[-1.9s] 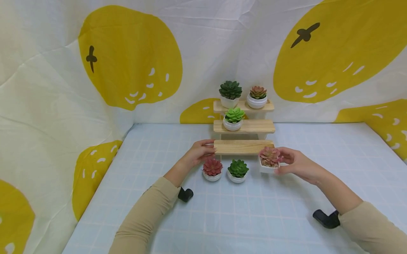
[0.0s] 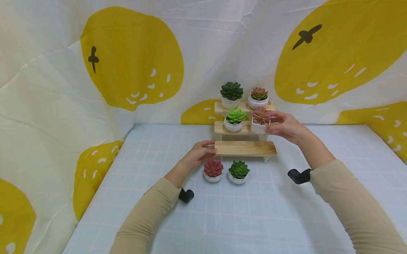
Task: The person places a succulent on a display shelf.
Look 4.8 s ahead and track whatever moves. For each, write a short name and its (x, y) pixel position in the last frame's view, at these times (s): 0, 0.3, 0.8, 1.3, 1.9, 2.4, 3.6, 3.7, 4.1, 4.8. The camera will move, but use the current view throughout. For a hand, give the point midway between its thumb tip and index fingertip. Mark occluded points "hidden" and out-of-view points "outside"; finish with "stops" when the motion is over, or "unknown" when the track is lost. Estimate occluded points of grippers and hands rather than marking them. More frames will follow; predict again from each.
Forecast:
right hand: (265, 122) (264, 121) (263, 119) (267, 119) (276, 126) (276, 139) (247, 172) (246, 173) (240, 173) (239, 173)

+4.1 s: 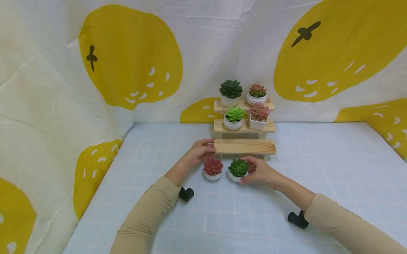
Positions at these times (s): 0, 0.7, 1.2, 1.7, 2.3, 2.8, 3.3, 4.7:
green succulent in round white pot: (238, 170) (238, 170) (238, 167) (239, 153) (235, 142) stops
right hand: (240, 172) (239, 171) (240, 167) (240, 153) (236, 142) (236, 141) (239, 141) (237, 168)

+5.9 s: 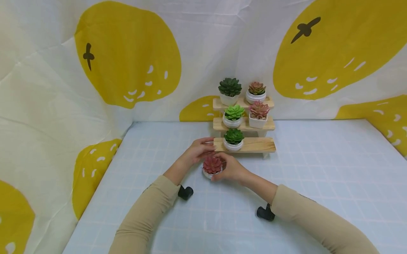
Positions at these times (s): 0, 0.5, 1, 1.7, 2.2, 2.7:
red succulent in round white pot: (212, 167) (214, 168) (225, 173) (246, 169) (256, 155) (260, 144)
right hand: (212, 169) (213, 171) (224, 175) (246, 169) (254, 154) (259, 142)

